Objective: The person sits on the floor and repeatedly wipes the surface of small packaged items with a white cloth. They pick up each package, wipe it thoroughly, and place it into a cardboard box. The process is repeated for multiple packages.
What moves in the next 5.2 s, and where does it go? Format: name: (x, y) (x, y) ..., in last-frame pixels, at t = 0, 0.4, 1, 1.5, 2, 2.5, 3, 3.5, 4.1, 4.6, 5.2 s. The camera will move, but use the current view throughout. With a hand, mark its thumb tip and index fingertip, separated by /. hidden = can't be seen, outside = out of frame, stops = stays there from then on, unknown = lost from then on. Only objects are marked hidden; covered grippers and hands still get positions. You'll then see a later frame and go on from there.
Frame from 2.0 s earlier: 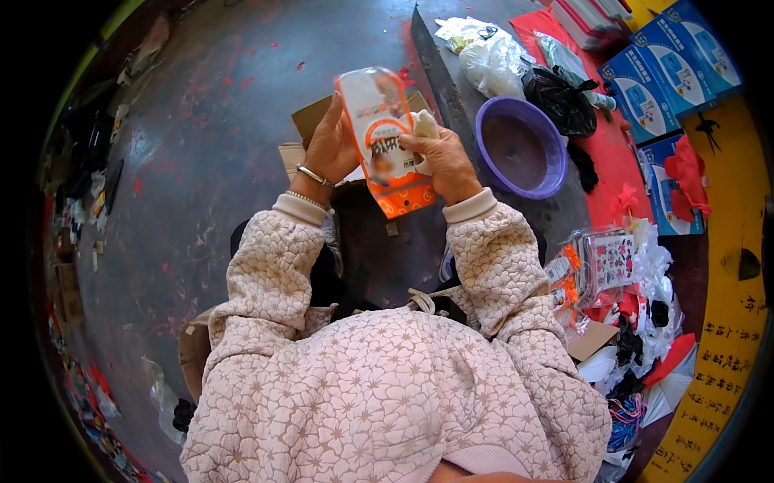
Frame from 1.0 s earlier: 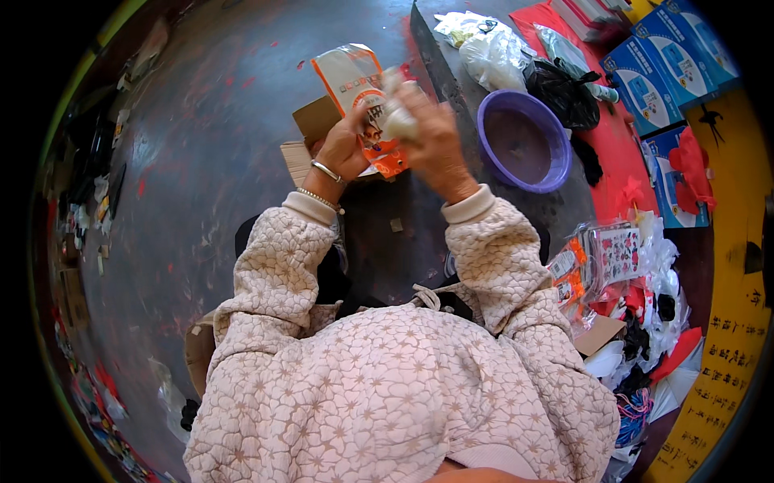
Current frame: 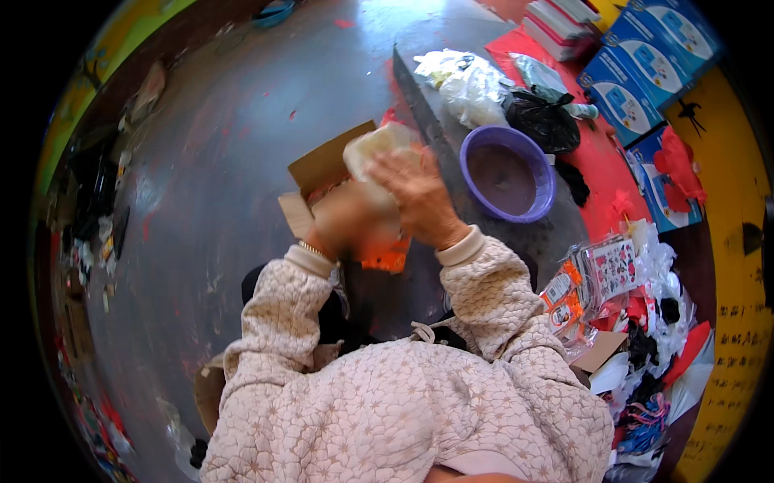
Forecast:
orange and clear insole package: (381, 217) (387, 208) (395, 172) (394, 171) (378, 133) (355, 155) (334, 162) (349, 177) (357, 181) (385, 166) (369, 177)
white wiping cloth: (377, 152) (464, 143) (478, 151) (482, 149) (456, 154) (452, 132) (429, 173) (396, 179) (402, 205) (421, 188) (408, 197)
left hand: (390, 218)/(398, 197) (377, 228)/(397, 208) (329, 166)/(365, 163) (334, 159)/(361, 156) (350, 162)/(368, 145) (364, 163)/(376, 152) (330, 159)/(338, 153) (347, 183)/(354, 163) (348, 165)/(363, 163) (358, 169)/(365, 166) (348, 163)/(371, 156)
right hand: (397, 192)/(383, 161) (462, 135)/(456, 134) (461, 144)/(465, 136) (467, 142)/(471, 135) (446, 143)/(450, 138) (433, 142)/(434, 125) (434, 169)/(428, 160) (400, 191)/(391, 178) (384, 199)/(381, 191) (395, 185)/(393, 173) (390, 187)/(386, 183)

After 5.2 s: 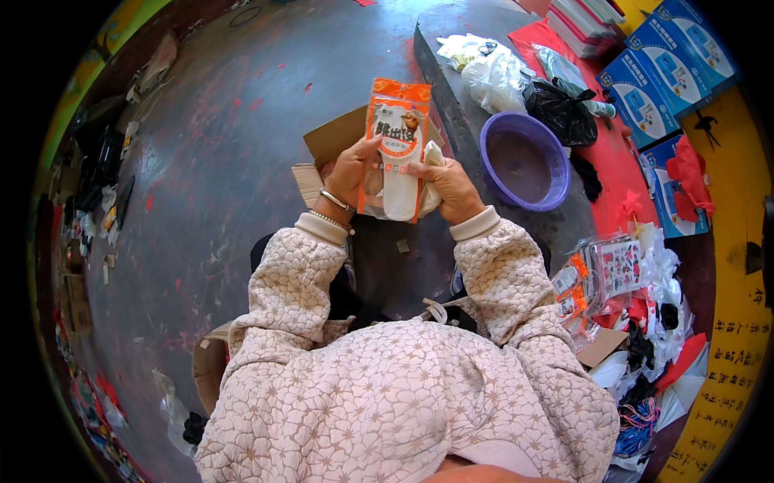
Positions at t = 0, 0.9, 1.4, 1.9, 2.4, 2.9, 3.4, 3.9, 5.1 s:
orange and clear insole package: (394, 149) (369, 135) (406, 166) (394, 148) (396, 158) (441, 139) (444, 122) (419, 126) (412, 102)
white wiping cloth: (432, 173) (446, 172) (445, 127) (455, 153) (436, 158) (485, 145) (480, 146) (505, 132) (517, 130)
left hand: (374, 133)/(398, 128) (343, 117)/(375, 112) (393, 146)/(413, 138) (370, 128)/(397, 124) (375, 133)/(403, 131) (381, 152)/(386, 149) (392, 143)/(409, 132) (393, 150)/(399, 125) (371, 147)/(375, 119)
right hand: (415, 160)/(410, 156) (441, 172)/(437, 167) (435, 143)/(429, 125) (466, 128)/(461, 132) (420, 143)/(422, 135) (470, 127)/(476, 119) (471, 125)/(477, 119) (498, 119)/(495, 115) (511, 121)/(510, 114)

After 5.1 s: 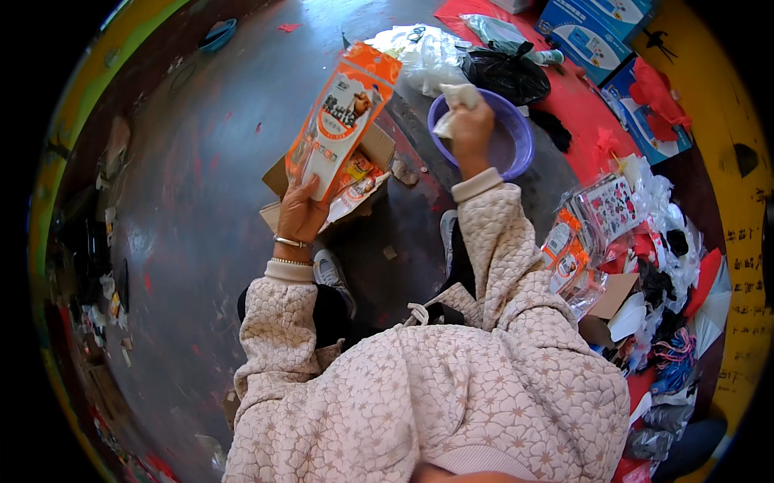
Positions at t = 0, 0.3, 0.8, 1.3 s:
orange and clear insole package: (341, 118) (357, 122) (399, 111) (323, 111)
white wiping cloth: (455, 109) (390, 162) (422, 144) (367, 153)
left hand: (314, 175)/(313, 147) (323, 169)/(326, 140) (282, 164)/(276, 157) (339, 167)/(327, 134)
right hand: (446, 103)/(443, 96) (391, 124)/(385, 119) (413, 111)/(417, 105) (366, 133)/(364, 132)

